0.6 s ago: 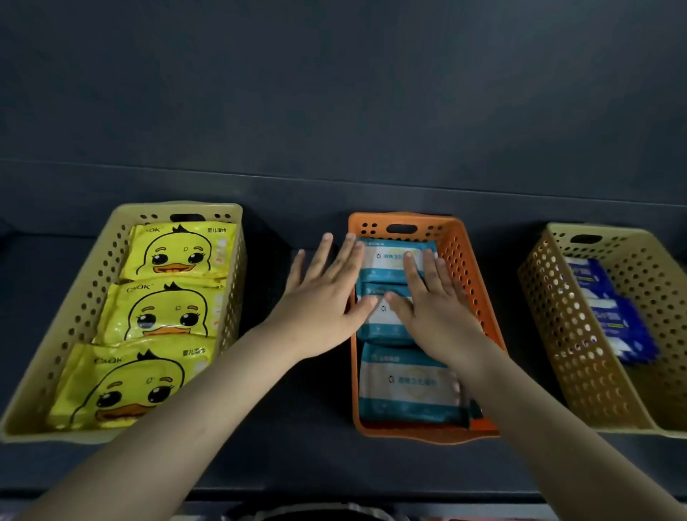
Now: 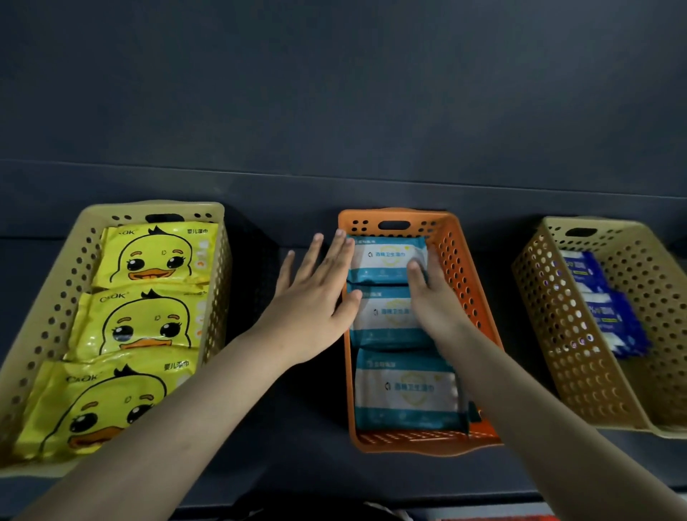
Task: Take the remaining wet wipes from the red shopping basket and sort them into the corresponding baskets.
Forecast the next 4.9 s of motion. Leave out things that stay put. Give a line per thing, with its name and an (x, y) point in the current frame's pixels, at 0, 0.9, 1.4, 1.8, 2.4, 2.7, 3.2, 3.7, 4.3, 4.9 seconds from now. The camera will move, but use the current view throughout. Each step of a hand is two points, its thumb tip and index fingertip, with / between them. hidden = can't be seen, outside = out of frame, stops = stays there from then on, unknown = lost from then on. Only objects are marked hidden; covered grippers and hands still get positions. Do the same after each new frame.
blue and white alcohol wipes pack: (608, 320) (608, 320) (608, 320) (608, 320) (608, 320) (608, 320) (604, 322) (601, 324) (574, 320) (571, 320)
left hand: (356, 285)/(349, 232) (355, 287)/(350, 235) (360, 288)/(347, 236) (356, 283)/(346, 236) (343, 247)/(343, 209) (374, 294)/(358, 244) (474, 278)/(455, 222) (617, 336)/(588, 265) stops
right hand: (411, 260)/(426, 242) (417, 247)/(428, 227) (412, 313)/(427, 294) (414, 310)/(434, 304) (442, 270)/(443, 245) (446, 300)/(464, 265) (593, 295)/(602, 258) (611, 291)/(595, 300) (597, 288)/(595, 293) (597, 297)/(606, 296)

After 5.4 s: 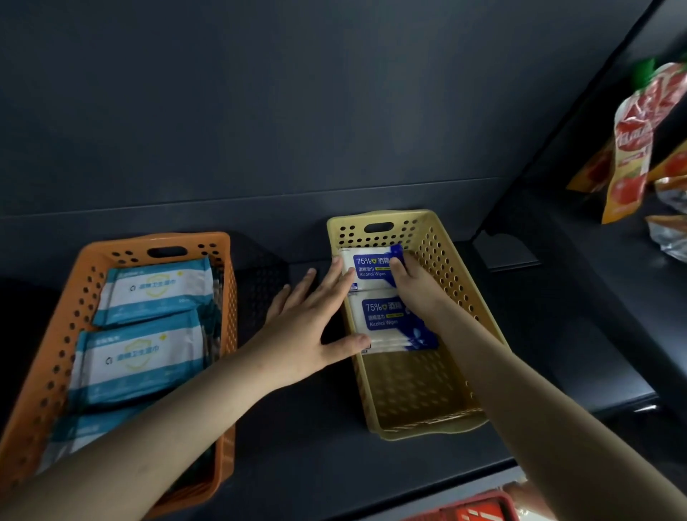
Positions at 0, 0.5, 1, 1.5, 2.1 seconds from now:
right hand: (390, 253)/(386, 255) (373, 311)/(388, 248) (381, 345)/(371, 268) (373, 347)/(363, 269) (377, 327)/(376, 272)

